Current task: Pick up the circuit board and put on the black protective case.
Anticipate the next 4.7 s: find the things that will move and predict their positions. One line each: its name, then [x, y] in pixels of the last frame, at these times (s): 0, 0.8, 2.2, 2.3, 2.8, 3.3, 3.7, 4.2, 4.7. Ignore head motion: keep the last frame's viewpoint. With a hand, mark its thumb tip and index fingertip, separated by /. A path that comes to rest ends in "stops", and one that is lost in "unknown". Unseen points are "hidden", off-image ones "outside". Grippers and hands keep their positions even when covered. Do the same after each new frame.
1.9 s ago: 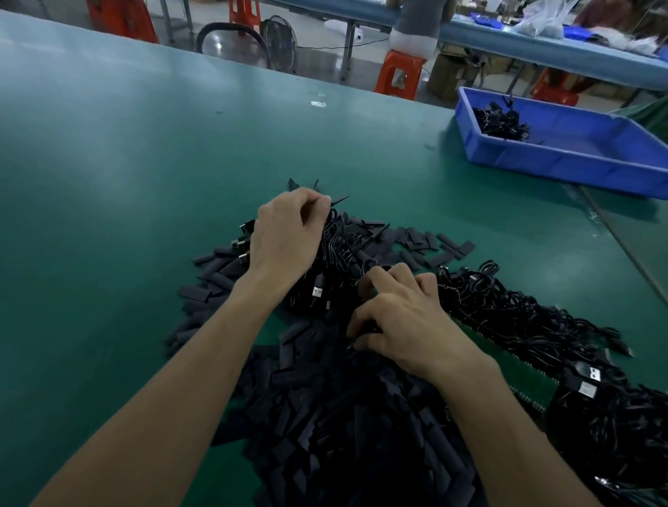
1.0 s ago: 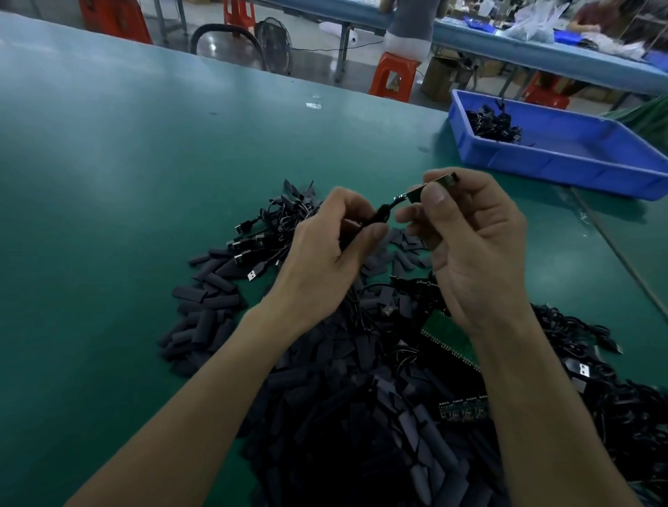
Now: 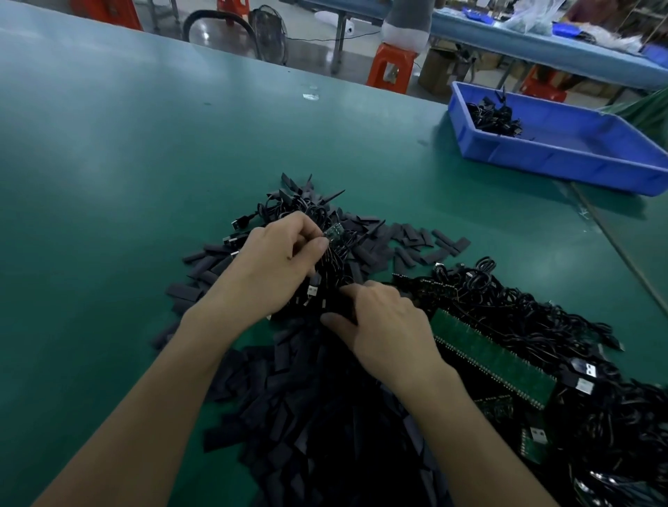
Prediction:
small circuit board with black USB cable: [334, 232] [326, 236] [353, 255] [354, 255] [355, 258] [352, 265] [354, 268] [354, 268] [357, 263]
black protective sleeve: hidden hidden [387, 258] [386, 257] [389, 262] [374, 269] [380, 272] stops
left hand: [324, 237]/[323, 249] [316, 234]/[315, 235] [331, 255]/[341, 253] [332, 254]/[342, 253] [334, 257]/[344, 257] [342, 266]/[353, 262] [350, 266]/[339, 282] [347, 268]/[343, 281] [347, 260]/[346, 279]
right hand: [322, 310]/[338, 290] [345, 283]/[346, 288] [379, 259]/[381, 252] [380, 259]/[382, 251] [372, 269]/[379, 247] [363, 276]/[363, 257] [366, 273]/[366, 259] [368, 270]/[368, 254] [369, 270]/[371, 257]

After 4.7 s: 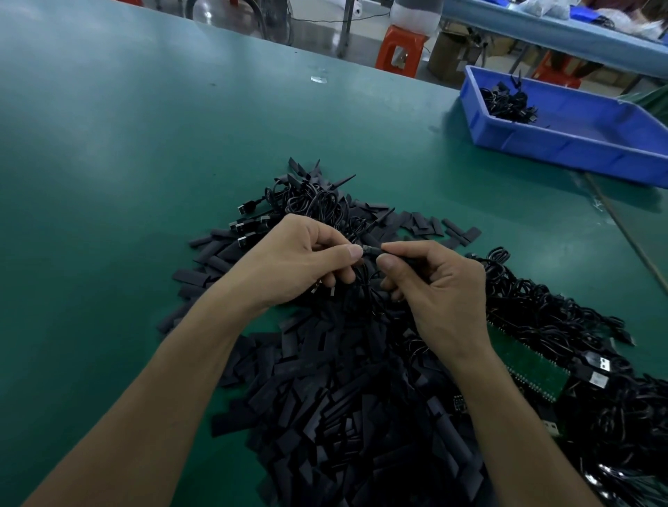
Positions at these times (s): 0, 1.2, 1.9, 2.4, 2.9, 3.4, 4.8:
small circuit board with black USB cable: [368, 251] [372, 248] [379, 242] [390, 209] hidden hidden hidden
black protective sleeve: [395, 257] [387, 239] [390, 227] [414, 195] hidden hidden hidden
strip of joined circuit boards with cables: [437, 268] [437, 268] [437, 268] [437, 268] [437, 272] [467, 220] [439, 229]
left hand: [358, 247]/[357, 267] [361, 248]/[366, 267] [377, 249]/[381, 272] [367, 248]/[363, 233] [335, 176]/[327, 201] [435, 231]/[434, 223] [396, 235]/[401, 238]
right hand: [382, 257]/[383, 244] [392, 240]/[405, 222] [389, 228]/[408, 203] [435, 210]/[448, 192] [420, 273]/[418, 259] [451, 228]/[454, 220] [382, 296]/[377, 294]

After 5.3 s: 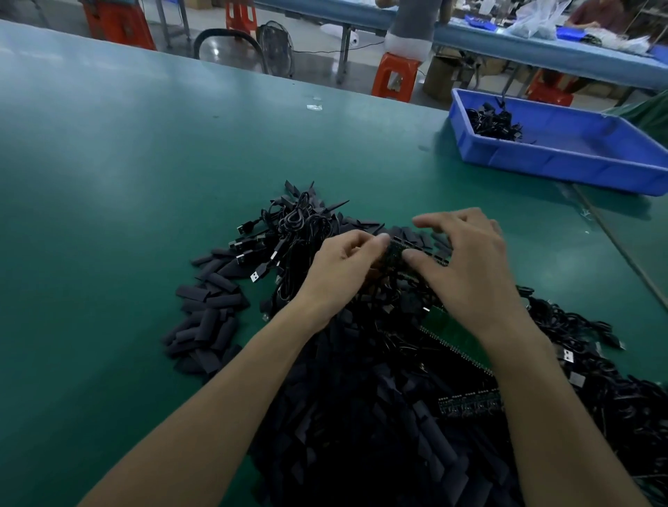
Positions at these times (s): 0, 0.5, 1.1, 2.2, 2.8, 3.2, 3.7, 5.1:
small circuit board with black USB cable: [394, 245] [398, 253] [378, 241] [345, 245] [344, 253] [353, 247] [360, 251] [362, 259]
black protective sleeve: hidden hidden hidden hidden [366, 302] [388, 254] [388, 257] [386, 261]
strip of joined circuit boards with cables: [420, 252] [417, 258] [428, 253] [447, 253] stops
left hand: [381, 239]/[389, 252] [400, 257]/[392, 258] [384, 219]/[392, 238] [333, 247]/[334, 250] [333, 249]/[339, 250] [330, 249]/[346, 241] [338, 252]/[355, 248] [355, 256]/[354, 272]
right hand: [407, 248]/[411, 224] [397, 264]/[404, 260] [419, 241]/[432, 239] [330, 332]/[339, 326] [353, 308]/[349, 293] [378, 257]/[380, 240] [381, 257]/[381, 247] [367, 267]/[372, 244]

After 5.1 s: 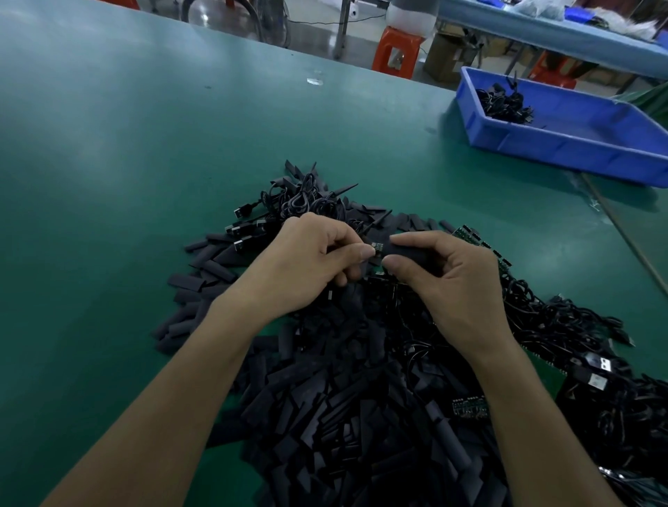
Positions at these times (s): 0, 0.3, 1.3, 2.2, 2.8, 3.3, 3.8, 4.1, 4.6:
small circuit board with black USB cable: [376, 249] [378, 251] [373, 247] [377, 241] [377, 237] [325, 156] hidden hidden hidden
black protective sleeve: [405, 253] [408, 258] [391, 243] [389, 226] [389, 220] [335, 137] hidden hidden hidden
strip of joined circuit boards with cables: [482, 247] [482, 247] [482, 247] [482, 247] [482, 247] [472, 239] [449, 249] [457, 251] [458, 254]
left hand: [368, 246]/[366, 263] [366, 247]/[363, 265] [372, 246]/[372, 266] [381, 247]/[382, 265] [378, 246]/[380, 265] [329, 151]/[329, 175] [332, 144]/[330, 135] [448, 255]/[430, 250] [435, 256]/[427, 257]
right hand: [384, 259]/[390, 234] [390, 256]/[390, 238] [402, 240]/[419, 223] [391, 224]/[407, 199] [387, 223]/[397, 198] [466, 242]/[472, 223] [443, 247]/[454, 248] [440, 248]/[447, 251] [446, 253]/[445, 256]

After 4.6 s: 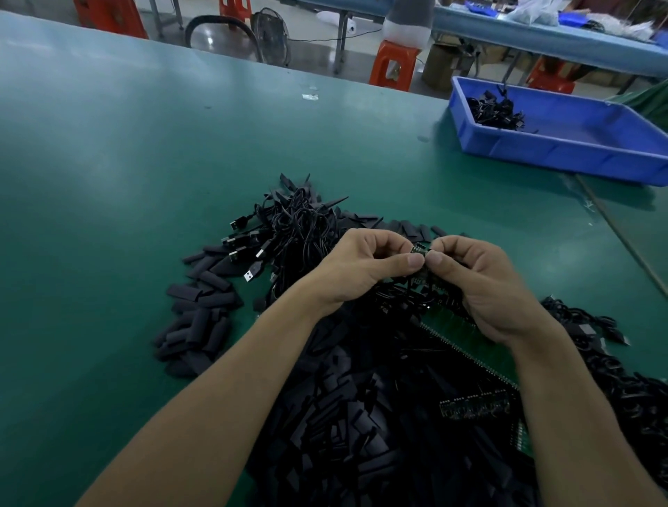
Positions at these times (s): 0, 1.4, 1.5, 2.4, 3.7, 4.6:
small circuit board with black USB cable: [419, 252] [335, 241] [335, 239] [346, 250] [354, 256] [354, 271]
black protective sleeve: hidden hidden hidden [389, 261] [385, 265] [379, 271]
strip of joined circuit boards with cables: [436, 258] [454, 261] stops
left hand: [419, 261]/[411, 262] [324, 244]/[345, 228] [324, 242]/[326, 239] [333, 251]/[343, 250] [342, 255]/[349, 259] [345, 267]/[357, 268]
right hand: [427, 258]/[426, 260] [339, 305]/[344, 294] [335, 314]/[346, 304] [381, 263]/[369, 249] [366, 267]/[373, 246] [368, 283]/[363, 258]

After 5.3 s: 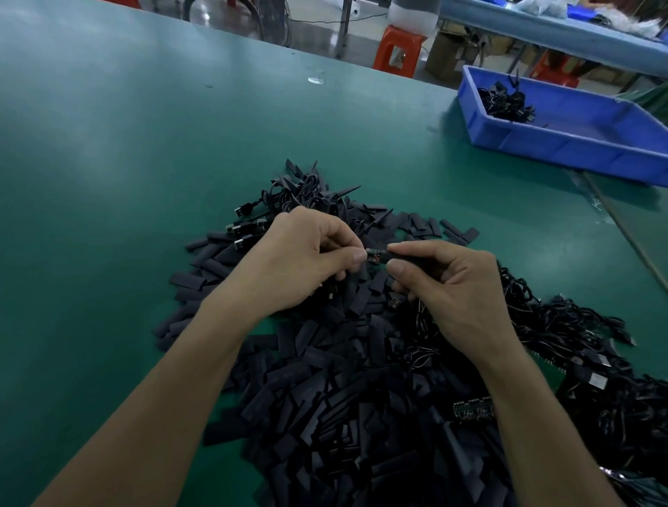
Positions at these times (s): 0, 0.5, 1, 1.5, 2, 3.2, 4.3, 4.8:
small circuit board with black USB cable: [373, 254] [369, 263] [368, 259] [372, 259] [373, 263] [377, 256] [379, 240] [324, 169]
black protective sleeve: [403, 258] [403, 271] [398, 266] [399, 265] [399, 268] [393, 246] [391, 223] [331, 154]
left hand: [362, 251]/[360, 260] [360, 265]/[354, 272] [360, 262]/[356, 271] [365, 261]/[362, 271] [368, 262]/[367, 273] [376, 260]/[374, 272] [385, 246]/[384, 260] [328, 164]/[315, 188]
right hand: [388, 264]/[390, 245] [376, 269]/[377, 252] [375, 273]/[380, 249] [380, 271]/[382, 246] [379, 272]/[382, 248] [396, 251]/[413, 228] [389, 225]/[402, 195] [432, 258]/[441, 246]

